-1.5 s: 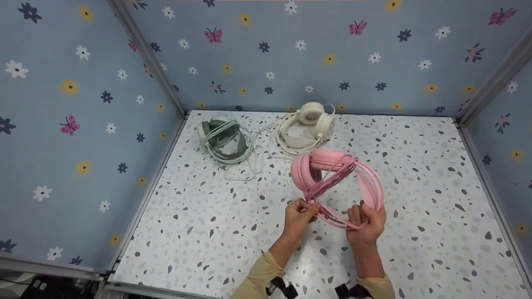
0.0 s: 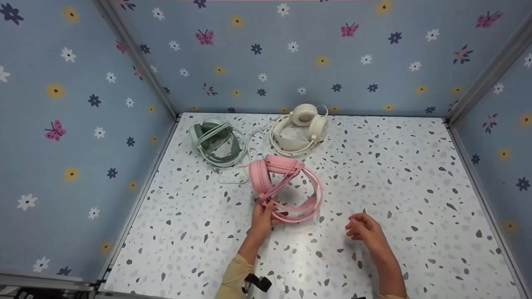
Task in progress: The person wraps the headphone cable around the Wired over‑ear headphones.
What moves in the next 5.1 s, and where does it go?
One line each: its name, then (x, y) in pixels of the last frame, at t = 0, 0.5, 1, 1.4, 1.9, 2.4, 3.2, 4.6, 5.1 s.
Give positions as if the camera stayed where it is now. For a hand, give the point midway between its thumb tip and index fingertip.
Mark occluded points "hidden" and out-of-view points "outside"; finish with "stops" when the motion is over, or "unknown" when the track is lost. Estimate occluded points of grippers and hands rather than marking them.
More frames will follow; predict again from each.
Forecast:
pink over-ear headphones: (285, 189) (256, 183) (232, 190) stops
left hand: (267, 194) (239, 190) (215, 198) (216, 198) (215, 201) (244, 226) (273, 239) stops
right hand: (344, 214) (352, 223) (350, 223) (350, 224) (352, 224) (351, 225) (350, 224) (289, 143) (286, 154)

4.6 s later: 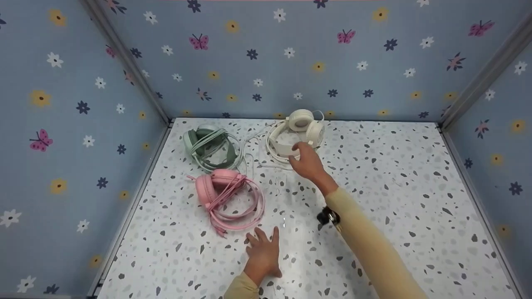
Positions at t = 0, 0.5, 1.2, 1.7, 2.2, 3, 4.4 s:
cream white over-ear headphones: (296, 135) (300, 140) (319, 158) (341, 157) (362, 165) (362, 171) (347, 185)
left hand: (273, 247) (273, 248) (272, 247) (272, 247) (273, 246) (282, 240) (260, 178)
right hand: (286, 150) (282, 160) (300, 174) (335, 168) (375, 157) (377, 157) (359, 175)

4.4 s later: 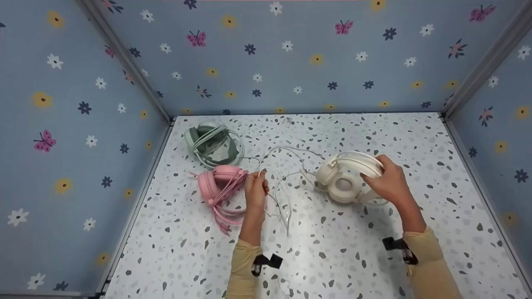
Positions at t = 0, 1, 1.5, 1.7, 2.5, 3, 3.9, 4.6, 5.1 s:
cream white over-ear headphones: (349, 177) (358, 179) (346, 177) (346, 166) (367, 152) (369, 158) (360, 172) (334, 204) (345, 207)
left hand: (261, 172) (305, 162) (325, 182) (329, 184) (316, 209) (312, 224) (307, 214) (299, 150) (303, 157)
right hand: (360, 167) (395, 165) (386, 169) (387, 167) (397, 155) (396, 156) (384, 168) (357, 187) (376, 189)

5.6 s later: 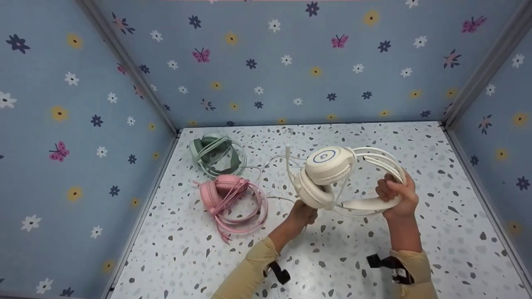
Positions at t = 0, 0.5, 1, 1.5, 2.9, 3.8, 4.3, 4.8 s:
cream white over-ear headphones: (349, 180) (361, 168) (381, 153) (391, 149) (343, 204) (345, 184) (342, 172) (374, 154)
left hand: (315, 204) (317, 225) (317, 243) (323, 254) (303, 159) unknown
right hand: (383, 175) (394, 169) (410, 154) (417, 146) (365, 185) (383, 167) (376, 161) (406, 150)

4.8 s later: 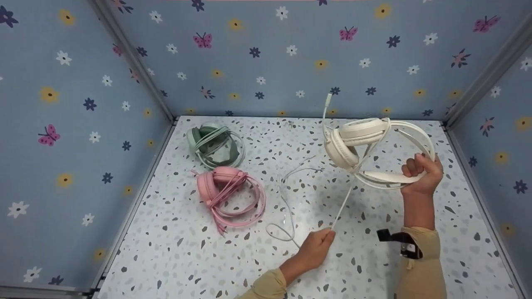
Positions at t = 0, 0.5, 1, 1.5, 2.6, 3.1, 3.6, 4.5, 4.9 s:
cream white over-ear headphones: (378, 153) (389, 154) (372, 170) (358, 184) (337, 205) (341, 191) (349, 179) (368, 161) (363, 165)
left hand: (324, 233) (306, 243) (297, 236) (297, 194) (296, 157) (315, 173) unknown
right hand: (411, 150) (417, 156) (398, 166) (381, 176) (366, 190) (375, 179) (384, 172) (399, 155) (394, 161)

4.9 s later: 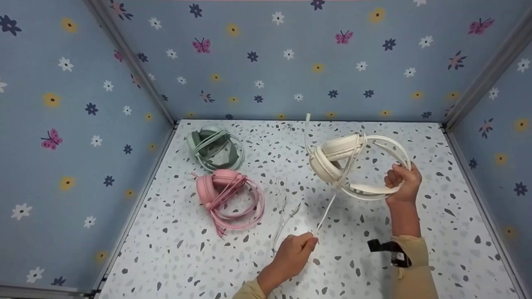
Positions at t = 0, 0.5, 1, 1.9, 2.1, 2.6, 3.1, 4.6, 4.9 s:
cream white over-ear headphones: (359, 166) (354, 174) (346, 185) (326, 209) (322, 215) (324, 207) (338, 186) (328, 191) (327, 192)
left hand: (306, 241) (307, 237) (298, 205) (291, 169) (289, 168) (305, 177) (306, 205) (309, 214) (308, 215)
right hand: (390, 162) (379, 167) (369, 175) (347, 190) (348, 195) (360, 185) (376, 176) (355, 191) (349, 196)

